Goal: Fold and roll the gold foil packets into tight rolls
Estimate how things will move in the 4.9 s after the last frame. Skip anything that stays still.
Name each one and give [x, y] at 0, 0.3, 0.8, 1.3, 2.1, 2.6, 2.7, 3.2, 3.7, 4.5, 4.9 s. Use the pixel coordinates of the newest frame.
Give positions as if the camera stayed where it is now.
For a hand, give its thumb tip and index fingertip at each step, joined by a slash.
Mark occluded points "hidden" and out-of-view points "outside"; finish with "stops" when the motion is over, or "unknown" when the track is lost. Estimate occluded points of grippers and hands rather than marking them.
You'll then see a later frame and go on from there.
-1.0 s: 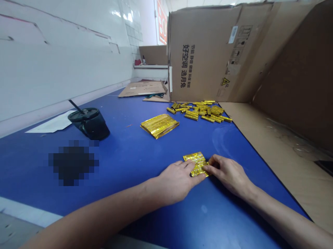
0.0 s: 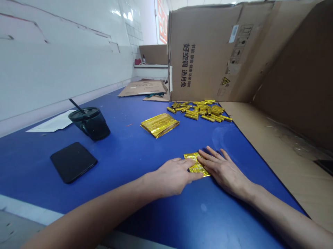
gold foil packet: [197, 165] [197, 165] [197, 166] [197, 165] [196, 163] [197, 165] [198, 165] [198, 165] [196, 162] [198, 158] [195, 155]
left hand: [190, 181]/[204, 176] [197, 199]/[205, 174] [192, 205]/[195, 176] [193, 187]/[194, 177] [217, 217]/[206, 167] [205, 204]/[198, 165] [209, 199]/[199, 159] [210, 189]/[198, 156] [197, 167]/[197, 150] [204, 179]/[197, 152] [207, 183]/[199, 151]
right hand: [206, 167]/[196, 158] [207, 167]/[195, 159] [207, 166]/[195, 159] [207, 166]/[196, 160] [210, 168]/[196, 159] [210, 170]/[198, 160] [210, 170]/[198, 160] [209, 170]/[198, 161] [199, 190]/[198, 161] [204, 178]/[200, 156] [193, 164]/[194, 145]

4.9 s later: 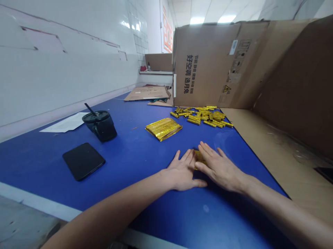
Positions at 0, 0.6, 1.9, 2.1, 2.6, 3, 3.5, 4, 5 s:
gold foil packet: [198, 158] [198, 160] [197, 161] [196, 161] [198, 160] [194, 158] [194, 156] [191, 157] [191, 159]
left hand: [209, 185]/[202, 154] [210, 189]/[197, 154] [207, 178]/[197, 149] [206, 177]/[196, 151] unknown
right hand: [196, 166]/[197, 148] [196, 168]/[198, 152] [196, 168]/[199, 152] [197, 168]/[198, 151] [201, 170]/[200, 156] [200, 171]/[197, 164] [201, 171]/[196, 171] [199, 175]/[193, 156] [194, 169]/[190, 153]

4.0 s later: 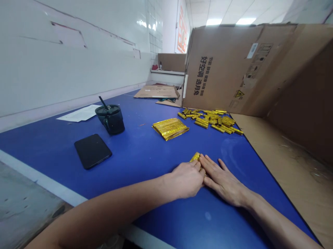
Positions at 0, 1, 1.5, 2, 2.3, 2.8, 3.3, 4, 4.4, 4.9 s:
gold foil packet: [196, 160] [195, 163] [202, 164] [201, 161] stops
left hand: [205, 183]/[206, 170] [212, 222]/[206, 173] [209, 187]/[206, 177] [197, 171]/[201, 171] [198, 170]/[202, 170] [198, 165]/[201, 167] [200, 165]/[198, 167] [198, 168]/[198, 169] [197, 165]/[197, 168] [196, 164]/[195, 165]
right hand: [203, 180]/[198, 159] [198, 173]/[195, 156] [210, 167]/[204, 166] [207, 172]/[200, 169] [205, 171]/[201, 172] [207, 167]/[203, 169] [207, 169]/[204, 168] [210, 170]/[205, 172] [212, 170]/[203, 170] [210, 166]/[208, 168]

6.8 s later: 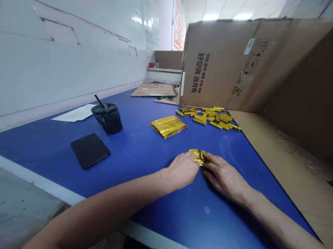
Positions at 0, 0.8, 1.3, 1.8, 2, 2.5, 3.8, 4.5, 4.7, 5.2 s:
left hand: [198, 168]/[198, 166] [197, 169]/[200, 164] [193, 163]/[197, 162] [192, 156]/[196, 158] [191, 156]/[195, 157] [190, 154]/[193, 157] [194, 154]/[194, 155] [198, 155]/[197, 149] [198, 153]/[197, 148] [196, 148]/[193, 148]
right hand: [207, 171]/[200, 166] [207, 166]/[198, 163] [208, 166]/[201, 162] [208, 160]/[203, 162] [207, 159]/[202, 162] [207, 158]/[205, 162] [208, 159]/[205, 153] [211, 158]/[212, 169] [211, 158]/[211, 169] [209, 160]/[206, 166]

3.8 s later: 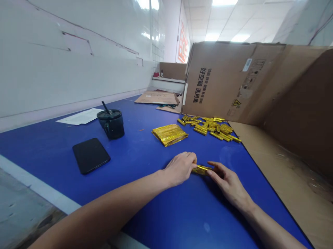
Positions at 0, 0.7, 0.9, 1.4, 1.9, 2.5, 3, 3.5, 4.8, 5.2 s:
gold foil packet: [200, 169] [202, 168] [202, 167] [200, 168] [200, 172] [200, 177] [201, 172] [198, 174] [205, 166] [201, 167]
left hand: [194, 165]/[195, 167] [198, 167]/[198, 160] [199, 164]/[197, 159] [197, 159]/[194, 159] [198, 162]/[196, 161] [201, 168]/[199, 167] [201, 162]/[196, 164] [203, 162]/[198, 170] [204, 163]/[200, 162] [202, 163]/[197, 164]
right hand: [209, 171]/[206, 164] [211, 170]/[213, 182] [211, 170]/[211, 182] [209, 172]/[206, 179] [205, 174]/[206, 184] [202, 180]/[204, 189] [205, 178]/[210, 189] [210, 181]/[206, 186] [207, 172]/[207, 186] [208, 170]/[213, 186]

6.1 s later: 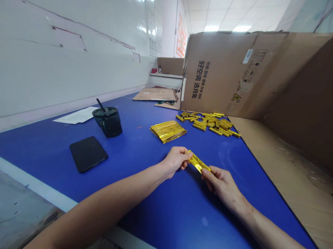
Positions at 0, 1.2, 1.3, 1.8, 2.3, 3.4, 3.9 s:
gold foil packet: [199, 163] [190, 166] [191, 164] [195, 166] [193, 166] hidden [193, 165]
left hand: [193, 153]/[190, 157] [190, 171]/[190, 165] [190, 172]/[191, 161] [190, 171]/[190, 169] [190, 169]/[192, 167] [195, 182]/[195, 167] [192, 181]/[192, 167]
right hand: [203, 169]/[203, 180] [186, 198]/[185, 173] [190, 190]/[188, 171] [203, 177]/[198, 173] [201, 180]/[194, 167] [192, 193]/[192, 167] [194, 188]/[195, 168]

